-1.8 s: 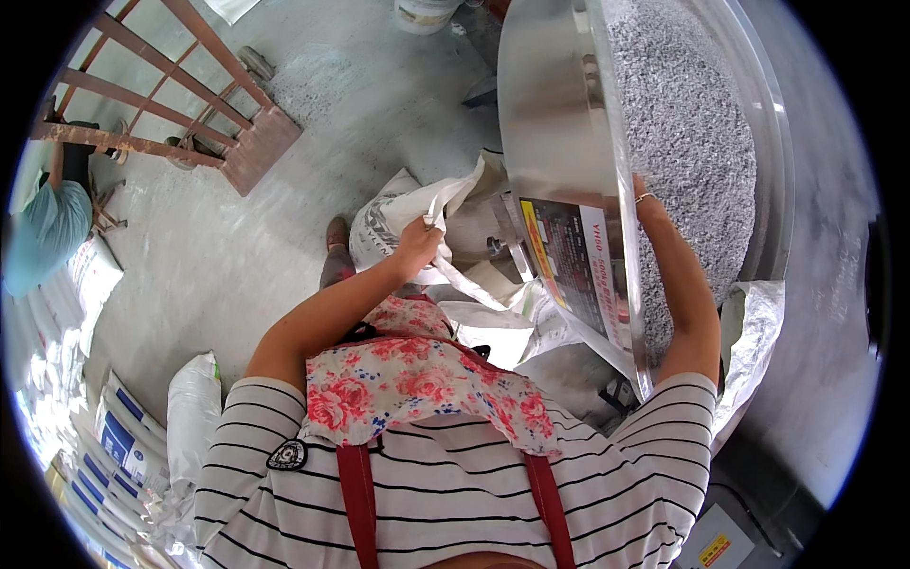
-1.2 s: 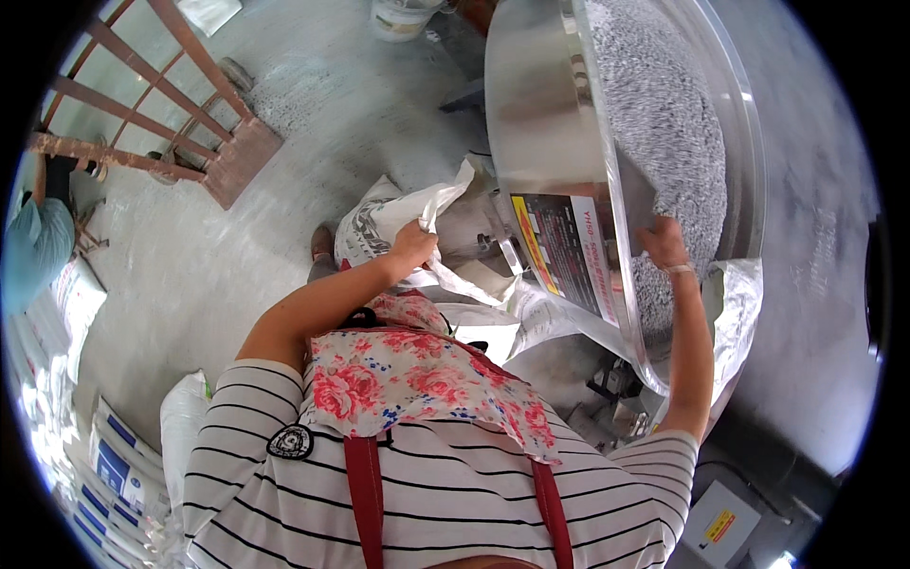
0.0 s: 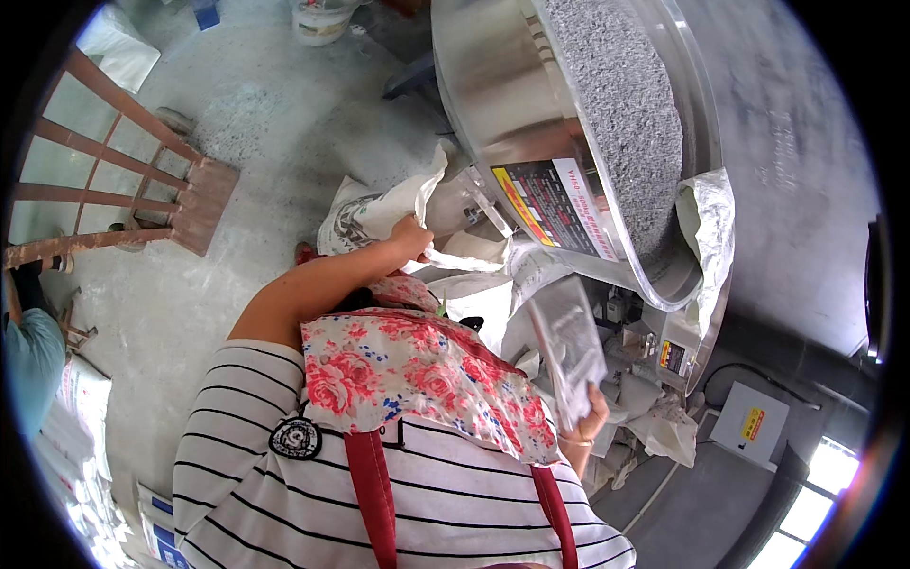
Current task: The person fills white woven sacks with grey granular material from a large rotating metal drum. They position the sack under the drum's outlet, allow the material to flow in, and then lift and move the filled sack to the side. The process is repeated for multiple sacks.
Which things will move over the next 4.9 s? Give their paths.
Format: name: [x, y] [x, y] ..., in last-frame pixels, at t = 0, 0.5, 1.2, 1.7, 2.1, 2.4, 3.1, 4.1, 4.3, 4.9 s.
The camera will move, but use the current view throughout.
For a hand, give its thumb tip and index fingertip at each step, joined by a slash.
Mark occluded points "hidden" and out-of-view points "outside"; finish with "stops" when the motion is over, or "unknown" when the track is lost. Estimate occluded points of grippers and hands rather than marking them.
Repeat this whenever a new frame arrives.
flat metal gate plate: [566, 346] [504, 235] [494, 210] [486, 208] [488, 207] [488, 211] [497, 220] [492, 215] [490, 204] [487, 201]
left hand: [429, 236]/[425, 229] [421, 241]/[421, 238] [416, 246]/[415, 240] [413, 248]/[412, 241] stops
right hand: [593, 381]/[583, 365] [525, 257]/[521, 252] [524, 232]/[523, 225] [520, 234]/[521, 225] [522, 234]/[522, 225] [514, 237]/[515, 228] [498, 240]/[491, 246] [513, 238]/[521, 228] [511, 228]/[518, 220] [507, 221]/[496, 229]

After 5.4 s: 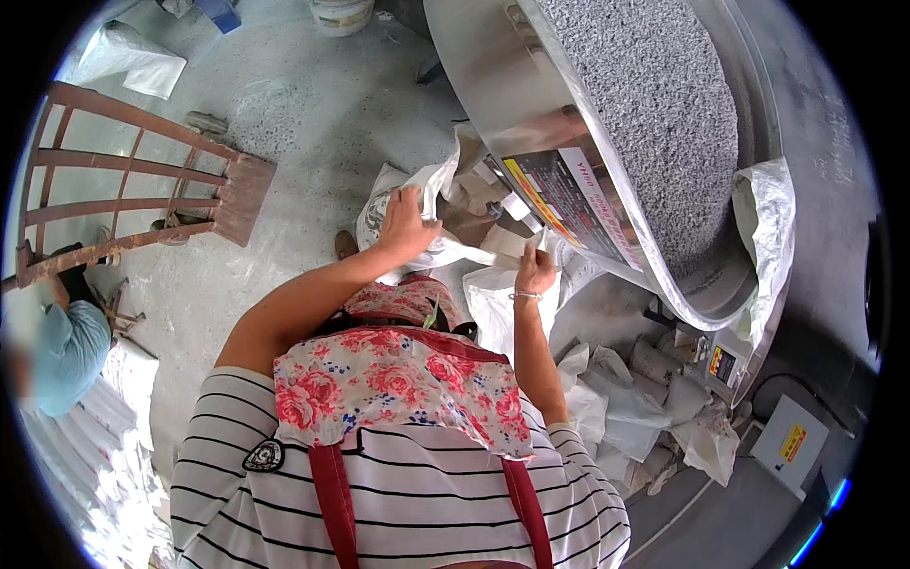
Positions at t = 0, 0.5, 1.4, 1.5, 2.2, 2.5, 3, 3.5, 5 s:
white woven sack with black print: [444, 216] [434, 225] [392, 269] [385, 276] [302, 247] [243, 203] [191, 173] [190, 179] [179, 197]
plain white woven sack: [495, 306] [495, 306] [495, 306] [495, 306] [495, 306] [495, 306] [495, 306] [495, 306] [547, 337]
left hand: [432, 220]/[414, 189] [379, 231]/[376, 227] [310, 287]/[310, 282] [301, 300]/[302, 294] [200, 269]/[206, 264] [109, 208]/[115, 199] [115, 256]/[106, 235] [144, 245]/[140, 230] [430, 295]/[411, 290]
right hand: [526, 240]/[530, 251] [490, 286]/[496, 281] [426, 358]/[429, 350] [423, 363]/[425, 355] [347, 327]/[350, 321] [222, 312]/[232, 306] [162, 262]/[165, 259] [235, 274]/[235, 265] [471, 338]/[469, 334]

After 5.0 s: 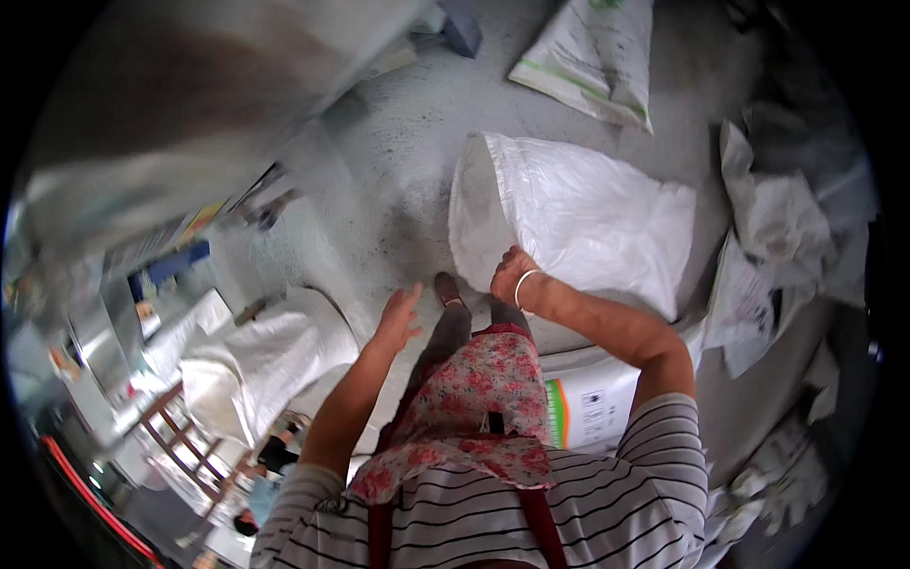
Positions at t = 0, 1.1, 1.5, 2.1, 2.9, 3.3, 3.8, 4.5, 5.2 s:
plain white woven sack: [572, 220] [276, 297] [268, 303] [221, 283] [216, 296] [231, 287] [269, 265] [214, 275] [272, 232]
small dark lump: hidden hidden hidden hidden hidden hidden [145, 187] [95, 217] hidden
left hand: [414, 293]/[411, 296] [244, 202]/[253, 195] [260, 198]/[267, 187] [206, 247]/[214, 222] [227, 223]/[238, 210] [230, 227]/[237, 212] [278, 218]/[278, 207] [224, 215]/[242, 200] [237, 201]/[264, 191]
right hand: [513, 290]/[511, 284] [335, 255]/[343, 245] [307, 258]/[317, 249] [347, 257]/[348, 248] [314, 251]/[310, 239] unknown

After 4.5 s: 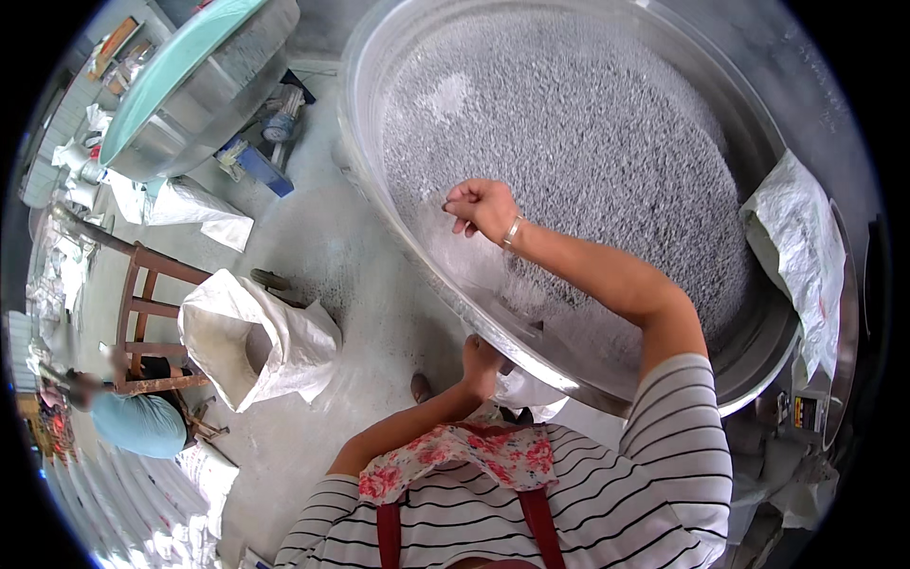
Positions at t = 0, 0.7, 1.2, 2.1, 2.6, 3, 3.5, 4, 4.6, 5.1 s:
plain white woven sack: [529, 395] [531, 374] [534, 373] [521, 389] [505, 406] [502, 415] [522, 376] [479, 356] [481, 368] [500, 389]
small dark lump: [445, 206] [453, 228] [429, 244] hidden hidden hidden hidden hidden hidden hidden
left hand: [497, 334]/[501, 331] [482, 314]/[488, 320] [487, 315]/[492, 321] [479, 326]/[484, 326] [490, 322]/[496, 314] [479, 310]/[484, 305] [458, 310]/[459, 309] [439, 309]/[438, 310] [422, 318]/[422, 315] [462, 316]/[459, 307]
right hand: [452, 207]/[452, 206] [452, 239]/[455, 227] [442, 247]/[450, 237] [821, 384]/[812, 370] [656, 407]/[656, 403] [627, 365]/[633, 363] [622, 321]/[630, 319] [600, 297]/[612, 301] [580, 281]/[582, 279] [546, 351]/[546, 339]

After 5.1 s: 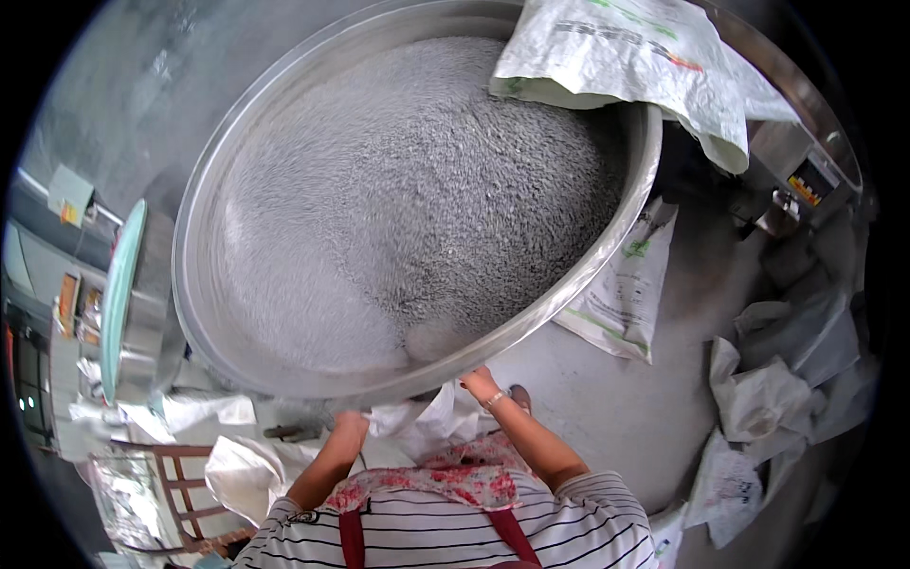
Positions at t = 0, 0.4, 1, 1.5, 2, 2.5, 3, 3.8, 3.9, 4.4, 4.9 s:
plain white woven sack: [427, 424] [433, 420] [426, 414] [408, 416] [416, 419] [406, 423] [413, 419] [404, 423] stops
left hand: [346, 383]/[347, 377] [356, 378]/[367, 376] [349, 384]/[355, 384] [323, 371]/[339, 367] [332, 384]/[346, 378] [335, 397]/[351, 393] [341, 397]/[357, 393] stops
right hand: [455, 368]/[457, 357] [460, 362]/[460, 355] [470, 361]/[472, 356] [475, 360]/[481, 362] [470, 366]/[478, 370] [465, 368]/[474, 375] [460, 374]/[475, 365] [423, 406]/[428, 392] [407, 405]/[412, 395] [402, 382]/[402, 373] [392, 396]/[397, 401]

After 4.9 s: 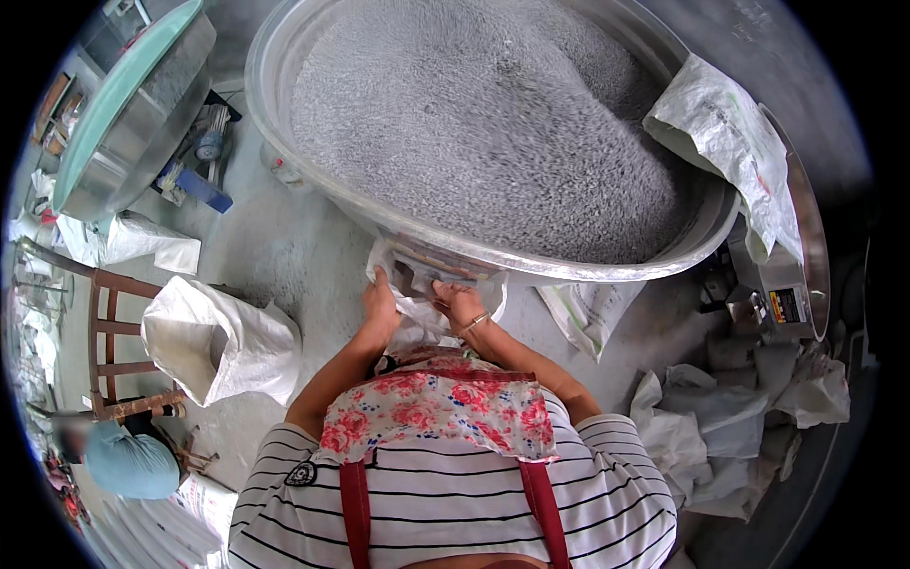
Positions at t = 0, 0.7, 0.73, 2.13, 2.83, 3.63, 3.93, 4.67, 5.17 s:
plain white woven sack: [421, 316] [419, 315] [419, 315] [416, 321] [416, 326] [413, 324] [410, 325] [433, 303] [427, 295]
left hand: [378, 267]/[391, 268] [382, 260]/[392, 262] [381, 261]/[392, 262] [377, 270]/[389, 269] [393, 274]/[398, 278] [394, 277]/[398, 276] [388, 277]/[392, 276] [368, 282]/[369, 285] [378, 273]/[374, 279]
right hand: [437, 284]/[440, 291] [431, 293]/[433, 307] [430, 295]/[433, 308] [435, 310]/[433, 302] [433, 311]/[428, 300] [430, 313]/[423, 301] [442, 311]/[439, 299] [551, 240]/[554, 240] [515, 210]/[512, 208]

